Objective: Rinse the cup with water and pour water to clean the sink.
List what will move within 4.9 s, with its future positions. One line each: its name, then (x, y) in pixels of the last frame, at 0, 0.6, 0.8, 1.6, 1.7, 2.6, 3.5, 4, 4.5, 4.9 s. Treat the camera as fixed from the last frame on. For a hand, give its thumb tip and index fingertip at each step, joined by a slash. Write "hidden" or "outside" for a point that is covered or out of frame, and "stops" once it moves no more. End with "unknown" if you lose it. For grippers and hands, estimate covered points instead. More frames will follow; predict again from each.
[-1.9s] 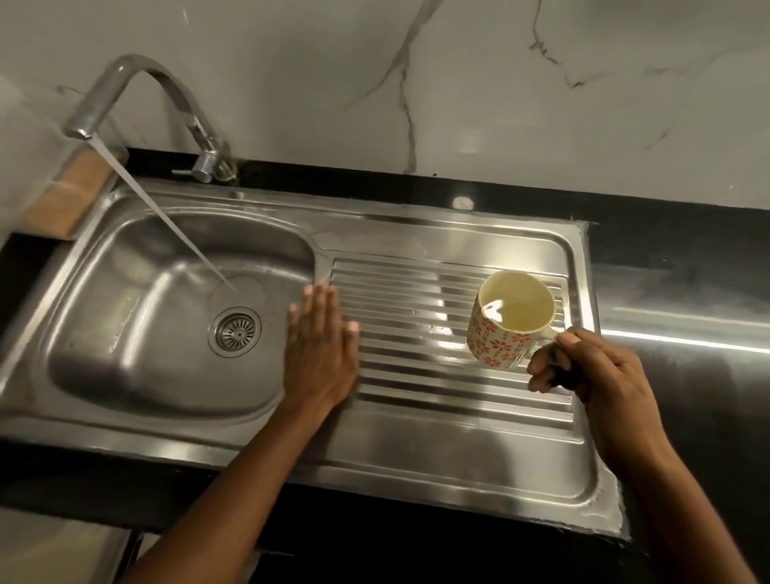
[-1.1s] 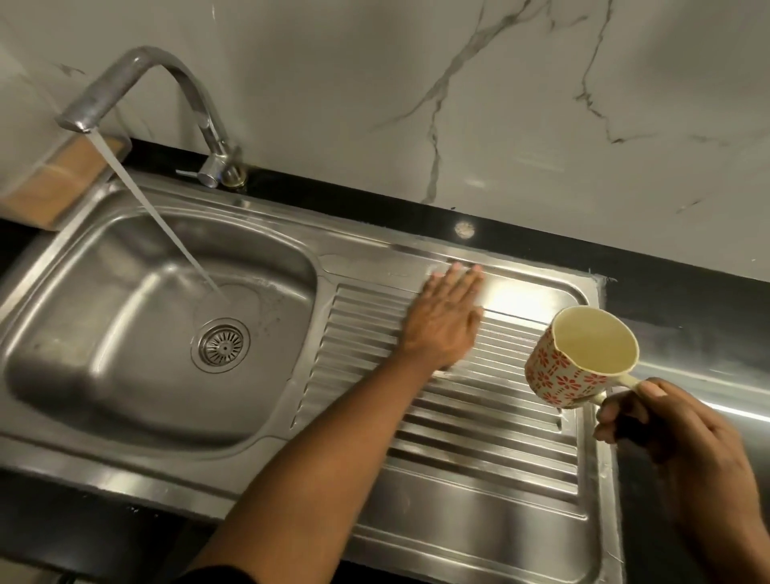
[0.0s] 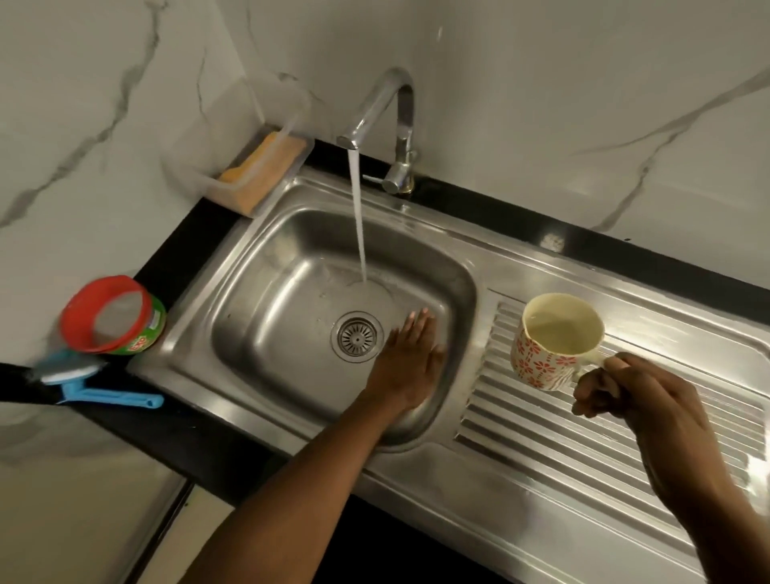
cream mug with red flowers: (556, 341) (317, 306) (262, 305) (274, 333) (284, 355) (396, 369) (420, 308) (466, 272) (466, 262) (457, 257)
left hand: (439, 344)/(431, 314) (257, 328)/(268, 304) (226, 327)/(245, 302) (230, 355)/(253, 312) (260, 368)/(254, 343) (409, 429)/(402, 438) (460, 349)/(461, 340) (463, 295)/(479, 301) (424, 242)/(464, 255) (388, 230)/(414, 243)
right hand: (616, 365)/(591, 396) (332, 294)/(327, 313) (272, 294)/(278, 308) (289, 323)/(298, 338) (293, 335)/(305, 345) (393, 377)/(395, 350) (425, 289)/(438, 306) (468, 250)/(477, 259) (460, 237)/(481, 255) (447, 233)/(465, 247)

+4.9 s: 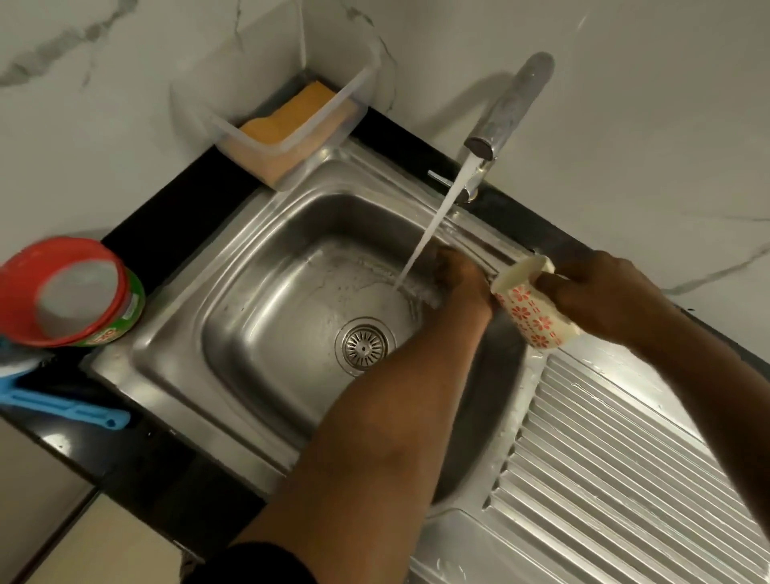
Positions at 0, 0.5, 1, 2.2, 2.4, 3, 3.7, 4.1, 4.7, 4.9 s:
cream mug with red flowers: (534, 303) (507, 269) (498, 340) (410, 311) (337, 295) (419, 292) (430, 239) (432, 230) (445, 208) (449, 203)
left hand: (440, 242)/(459, 258) (431, 227)/(456, 235) (395, 304)/(392, 316) (332, 226)/(343, 224) (308, 256)/(297, 225) (322, 325)/(315, 325) (321, 258)/(340, 271) (334, 251)/(348, 266) (332, 255)/(346, 271) (333, 261)/(351, 274)
right hand: (533, 274)/(543, 292) (505, 241)/(517, 262) (521, 323)/(515, 356) (401, 310)/(391, 331) (347, 300)/(346, 314) (427, 295)/(414, 315) (448, 252)/(426, 267) (451, 244)/(427, 260) (471, 220)/(441, 243) (479, 214)/(446, 237)

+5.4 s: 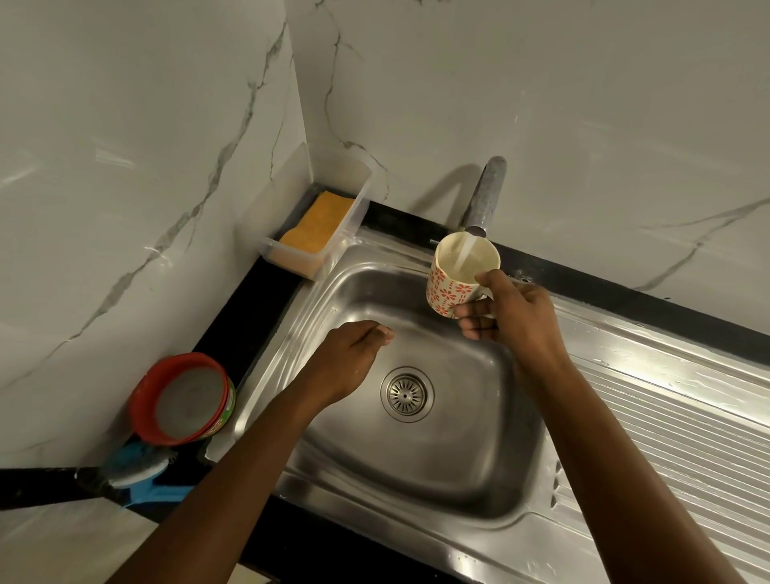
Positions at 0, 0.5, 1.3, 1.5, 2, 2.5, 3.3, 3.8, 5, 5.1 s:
cream mug with red flowers: (462, 273) (446, 388) (429, 423) (424, 386) (412, 385) (446, 383) (460, 375) (465, 407) (470, 348) (475, 351)
left hand: (380, 328)/(393, 333) (352, 371)/(361, 379) (332, 402)/(329, 422) (335, 398)/(334, 416) (340, 396)/(344, 406) (361, 389)/(365, 384) (365, 390)/(368, 382) (359, 383)/(366, 379) (430, 244)/(435, 237) (435, 247)/(441, 234)
right hand: (484, 275)/(470, 292) (464, 383)/(458, 404) (423, 403)/(452, 420) (431, 378)/(447, 402) (429, 382)/(412, 394) (464, 381)/(440, 384) (466, 349)/(462, 370) (459, 377)/(468, 392) (488, 371)/(472, 390) (491, 373)/(475, 394)

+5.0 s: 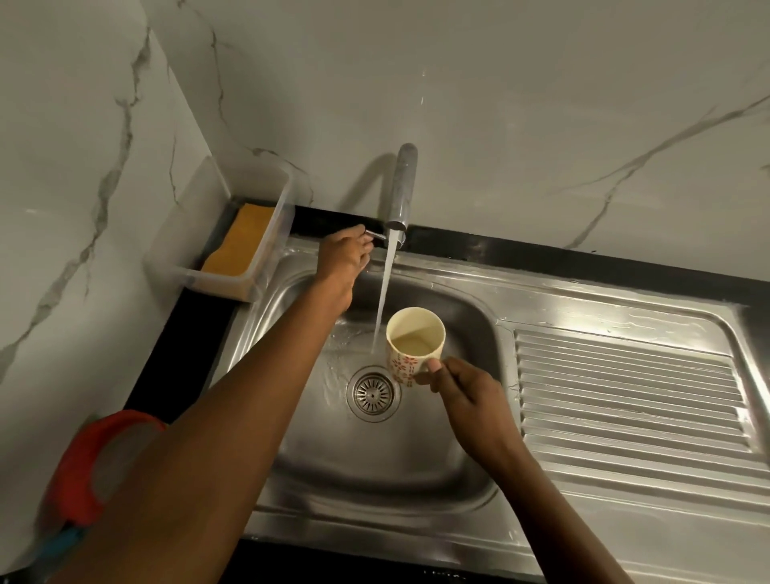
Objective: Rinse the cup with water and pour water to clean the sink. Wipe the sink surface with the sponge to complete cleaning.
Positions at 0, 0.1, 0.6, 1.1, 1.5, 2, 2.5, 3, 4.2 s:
cream mug with red flowers: (414, 343) (418, 345) (438, 350) (392, 365) (259, 372) (177, 338) (163, 339) stops
orange sponge cloth: (237, 246) (237, 246) (237, 246) (237, 246) (237, 246) (237, 246) (237, 246) (237, 246) (314, 228)
left hand: (362, 241)/(367, 233) (368, 243)/(372, 229) (373, 267)/(384, 230) (331, 395)/(340, 367) (202, 473)/(213, 447) (109, 460)/(117, 432) (98, 434)/(114, 404) (114, 402)/(138, 380) (185, 396)/(199, 377)
right hand: (437, 360)/(425, 382) (440, 361)/(429, 386) (466, 371)/(448, 390) (426, 395)/(421, 429) (280, 402)/(285, 432) (173, 362)/(192, 387) (157, 362)/(170, 382) (197, 218)/(204, 219) (306, 218)/(309, 178)

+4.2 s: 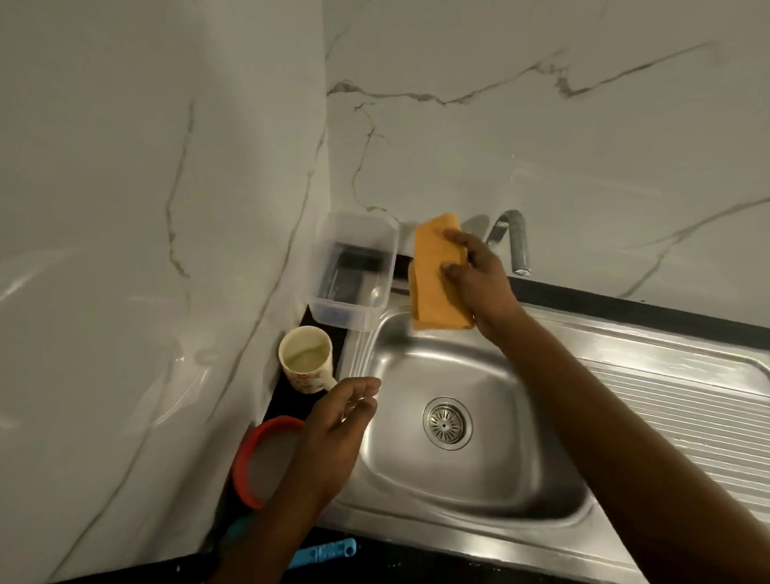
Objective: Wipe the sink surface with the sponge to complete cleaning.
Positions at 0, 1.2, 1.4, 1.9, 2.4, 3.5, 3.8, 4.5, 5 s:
orange sponge cloth: (438, 272) (462, 308) (504, 313) (579, 337) (671, 364) (615, 326) (684, 336) outside outside
left hand: (375, 397)/(381, 384) (480, 390)/(479, 379) (498, 389)/(495, 378) (533, 406)/(528, 397) (573, 426)/(574, 413) (658, 400)/(647, 390) (677, 405)/(667, 394) (696, 434)/(709, 424) (719, 473)/(727, 462)
right hand: (447, 264)/(449, 234) (477, 327)/(467, 296) (511, 333)/(506, 300) (577, 345)/(589, 316) (709, 346)/(699, 351) (630, 347)/(624, 320) (692, 355)/(692, 328) outside outside

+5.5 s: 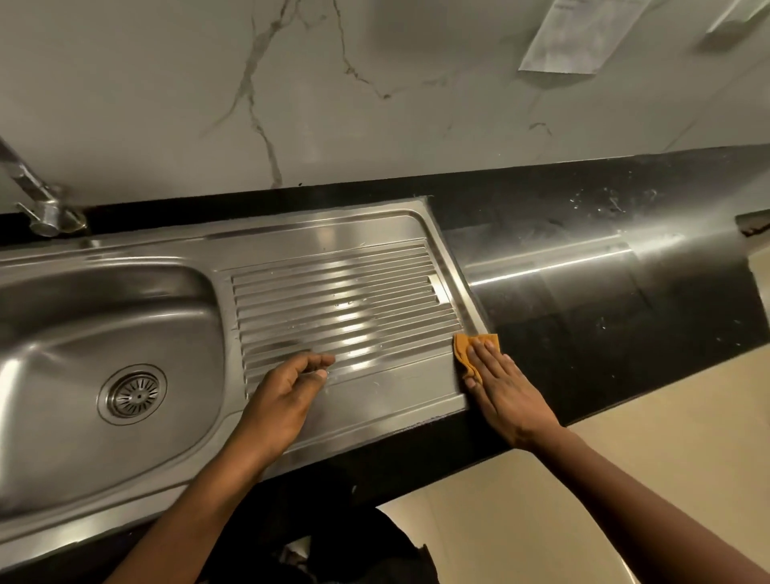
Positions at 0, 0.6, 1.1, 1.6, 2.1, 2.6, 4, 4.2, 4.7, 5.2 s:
orange sponge cloth: (474, 353) (404, 404) (200, 479) (411, 401) (471, 416) (311, 460) (467, 325) (437, 333) (323, 358) (218, 392)
left hand: (328, 369)/(338, 355) (236, 426)/(257, 407) (131, 474)/(159, 450) (114, 469)/(145, 442) (168, 464)/(194, 442) (151, 455)/(175, 438) (158, 417)/(182, 395) (171, 410)/(193, 391) (174, 399)/(192, 383) (176, 370)/(201, 352)
right hand: (470, 381)/(472, 345) (384, 432)/(400, 392) (163, 524)/(194, 462) (434, 385)/(438, 381) (463, 434)/(473, 384) (297, 474)/(333, 423) (467, 332)/(466, 324) (421, 351)/(443, 319) (294, 384)/(326, 344) (224, 387)/(221, 379)

